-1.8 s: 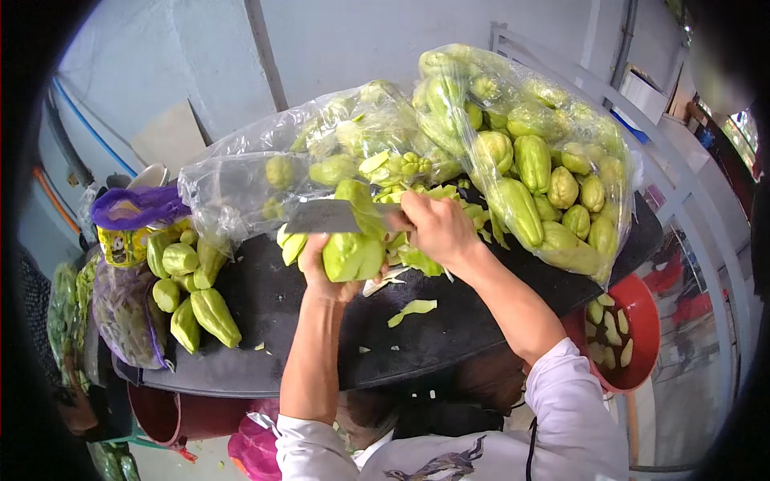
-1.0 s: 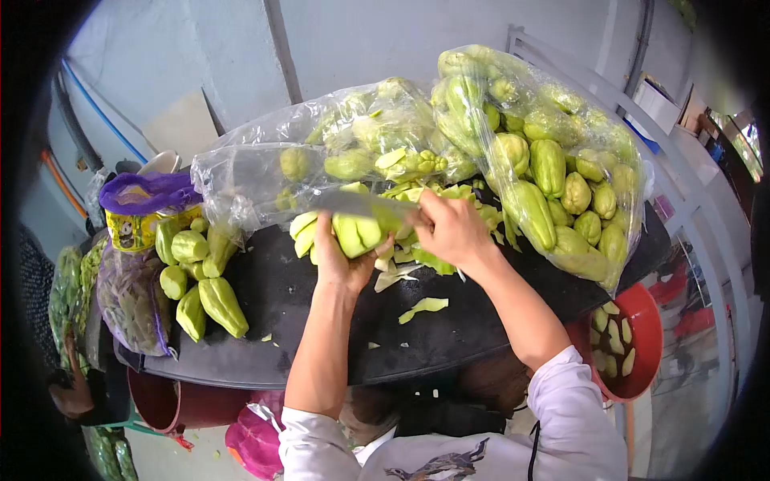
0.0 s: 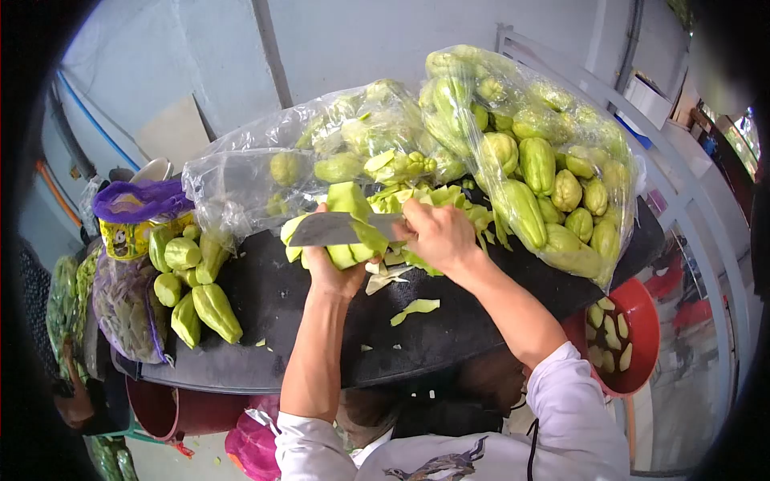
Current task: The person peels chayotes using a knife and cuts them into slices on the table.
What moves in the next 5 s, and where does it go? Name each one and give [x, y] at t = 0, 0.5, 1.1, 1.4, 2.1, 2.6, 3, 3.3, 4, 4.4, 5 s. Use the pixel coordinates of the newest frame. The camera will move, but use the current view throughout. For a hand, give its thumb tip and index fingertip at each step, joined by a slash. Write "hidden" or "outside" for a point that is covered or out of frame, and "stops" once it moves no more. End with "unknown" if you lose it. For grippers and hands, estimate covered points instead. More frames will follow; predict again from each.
wide-bladed kitchen knife: [351, 228] [346, 240] [380, 188] [341, 253] [350, 239] [339, 248] [353, 242] [352, 236] [366, 204] [382, 188] [335, 259]
partly peeled green chayote: [351, 228] [362, 231] [349, 227] [340, 222] [334, 227] [348, 229] [350, 230] [356, 232] [367, 243] [351, 228] [345, 223]
left hand: [312, 208]/[349, 202] [327, 217]/[361, 208] [313, 208]/[359, 197] [305, 211]/[342, 199] [300, 217]/[330, 206] [309, 218]/[342, 207] [305, 223]/[345, 206] [309, 227]/[347, 207] [323, 227]/[360, 209] [310, 218]/[355, 199] [312, 215]/[353, 204]
right hand: [399, 221]/[413, 220] [398, 228]/[408, 225] [421, 207]/[428, 203] [389, 231]/[404, 229] [397, 222]/[409, 220] [391, 230]/[406, 225] [404, 225]/[415, 222] [401, 227]/[414, 222] [415, 214]/[417, 211] [424, 217]/[428, 204] [389, 231]/[400, 233]

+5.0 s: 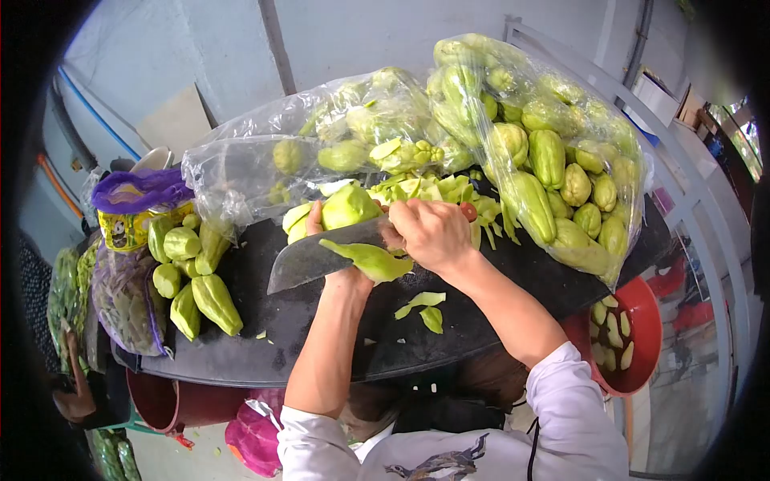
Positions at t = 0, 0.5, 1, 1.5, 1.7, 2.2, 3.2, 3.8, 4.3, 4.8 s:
wide-bladed kitchen knife: [339, 250] [346, 230] [364, 221] [363, 223] [360, 228] [374, 200] [354, 242] [355, 244] [377, 219] [370, 229]
partly peeled green chayote: [350, 213] [350, 216] [354, 225] [348, 219] [358, 224] [367, 232] [358, 210] [352, 213] [344, 223] [367, 222]
left hand: [315, 204]/[358, 193] [314, 207]/[344, 194] [319, 204]/[350, 193] [310, 205]/[348, 189] [320, 208]/[358, 194] [324, 211]/[359, 196] [325, 204]/[362, 190] [321, 208]/[351, 192] [312, 208]/[336, 194] [336, 209]/[355, 200]
right hand: [395, 222]/[408, 224] [396, 214]/[411, 209] [410, 218]/[423, 210] [416, 218]/[427, 214] [413, 216]/[423, 213] [418, 208]/[429, 203] [403, 220]/[419, 217] [405, 218]/[418, 217] [417, 209]/[429, 206] [419, 216]/[431, 215]

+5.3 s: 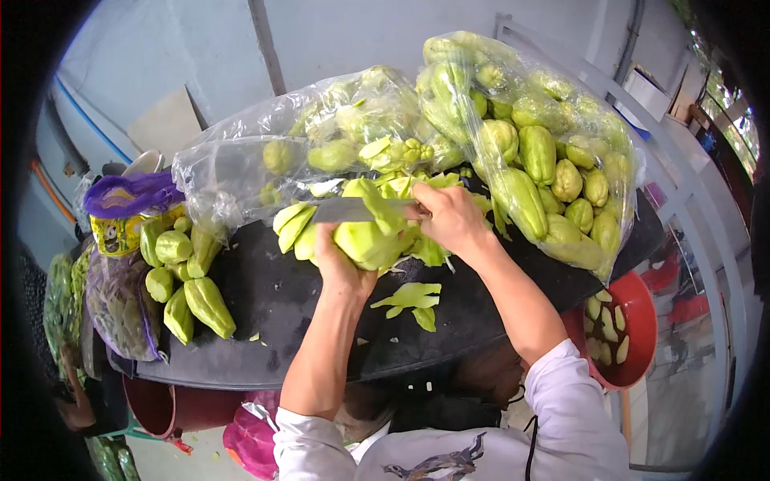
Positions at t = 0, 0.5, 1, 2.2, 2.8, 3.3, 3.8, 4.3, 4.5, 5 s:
wide-bladed kitchen knife: [367, 210] [367, 198] [390, 169] [371, 219] [363, 213] [381, 193] [391, 172] [342, 252] [346, 239] [357, 223]
partly peeled green chayote: [367, 233] [371, 236] [356, 223] [347, 223] [346, 224] [344, 229] [347, 216] [346, 212] [348, 209] [345, 217]
left hand: [332, 212]/[356, 197] [340, 211]/[362, 197] [322, 211]/[353, 189] [308, 207]/[341, 191] [302, 213]/[341, 190] [305, 210]/[340, 194] [304, 204]/[340, 185] [311, 202]/[346, 191] [310, 206]/[341, 194] [309, 207]/[340, 191]
right hand: [413, 209]/[423, 203] [420, 198]/[423, 196] [432, 196]/[437, 189] [412, 212]/[426, 206] [411, 206]/[425, 201] [420, 200]/[431, 196] [430, 194]/[437, 189] [394, 224]/[409, 224] [397, 220]/[411, 219] [405, 213]/[419, 210]

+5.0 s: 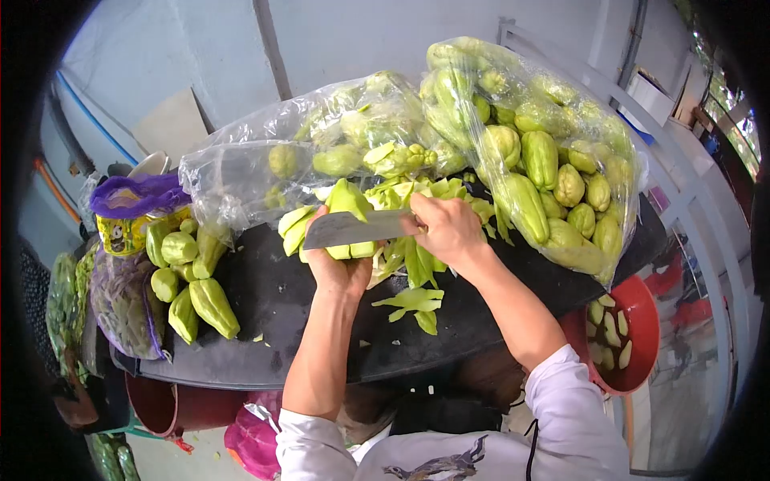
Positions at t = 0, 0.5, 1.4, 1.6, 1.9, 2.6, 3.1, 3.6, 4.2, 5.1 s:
wide-bladed kitchen knife: [361, 227] [367, 219] [381, 191] [388, 188] [359, 236] [376, 205] [401, 179] [397, 173] [339, 258] [351, 235]
partly peeled green chayote: [349, 221] [342, 225] [371, 234] [370, 231] [371, 227] [361, 236] [350, 222] [339, 215] [346, 221] [351, 219]
left hand: [314, 211]/[344, 195] [305, 211]/[341, 194] [341, 217]/[377, 203] [339, 214]/[375, 197] [330, 218]/[364, 204] [326, 217]/[364, 198] [316, 215]/[356, 189] [301, 203]/[336, 193] [312, 210]/[357, 204] [311, 209]/[344, 198]
right hand: [408, 217]/[422, 215] [414, 214]/[428, 210] [423, 205]/[429, 200] [434, 205]/[437, 199] [406, 218]/[415, 218] [421, 205]/[431, 201] [439, 200]/[443, 193] [439, 205]/[439, 195] [392, 228]/[404, 227] [402, 222]/[416, 216]

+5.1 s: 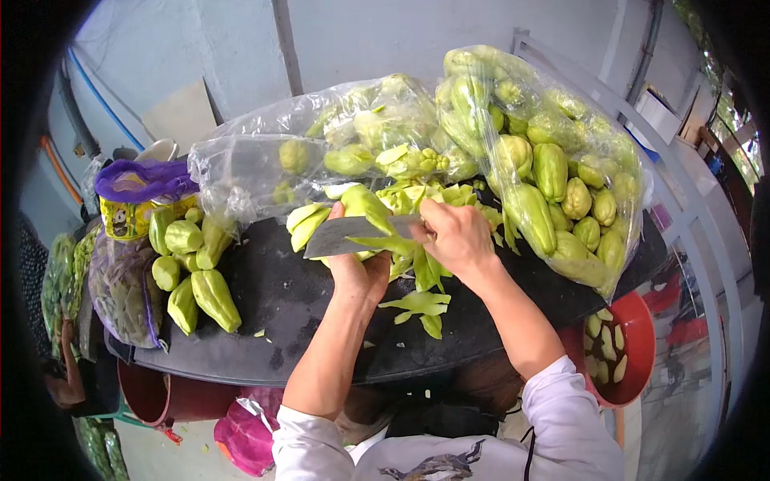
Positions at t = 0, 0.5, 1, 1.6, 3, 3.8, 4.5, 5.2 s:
wide-bladed kitchen knife: [363, 234] [382, 215] [386, 207] [393, 201] [377, 228] [389, 213] [382, 211] [415, 175]
partly peeled green chayote: [365, 219] [376, 231] [384, 233] [382, 240] [346, 222] [363, 229] [386, 233] [367, 220]
left hand: [326, 206]/[358, 197] [342, 215]/[367, 198] [357, 212]/[379, 197] [344, 214]/[382, 202] [314, 209]/[349, 194] [327, 215]/[357, 198] [352, 213]/[381, 195] [337, 212]/[366, 194]
right hand: [416, 225]/[429, 220] [426, 218]/[436, 213] [433, 215]/[439, 210] [440, 206]/[448, 203] [423, 219]/[432, 216] [430, 217]/[439, 214] [435, 207]/[439, 205] [452, 202]/[458, 197]

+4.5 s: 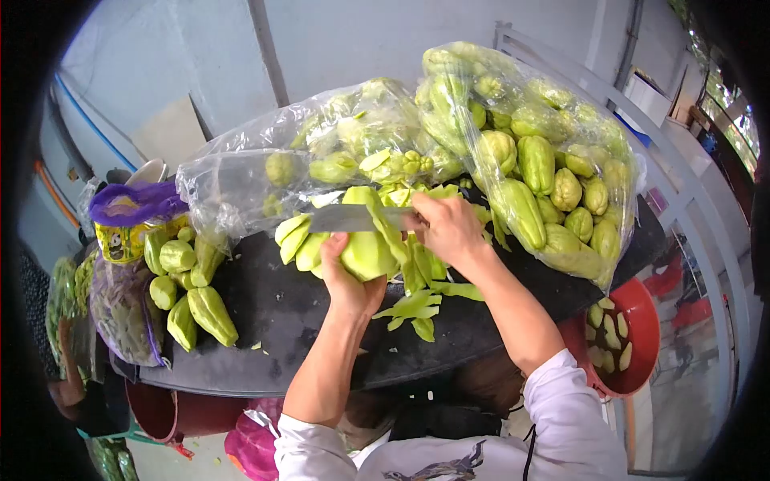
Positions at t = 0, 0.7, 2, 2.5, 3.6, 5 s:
wide-bladed kitchen knife: [365, 219] [397, 179] [361, 230] [364, 224] [398, 183] [361, 241]
partly peeled green chayote: [367, 242] [349, 229] [338, 237] [357, 237] stops
left hand: [331, 225]/[360, 203] [317, 224]/[347, 203] [304, 226]/[329, 208] [317, 226]/[347, 205] [318, 224]/[351, 201] [323, 222]/[345, 207]
right hand: [417, 210]/[421, 209] [436, 204]/[442, 198] [402, 225]/[415, 220] [415, 219]/[419, 215] [444, 201]/[442, 198] [412, 226]/[420, 221]

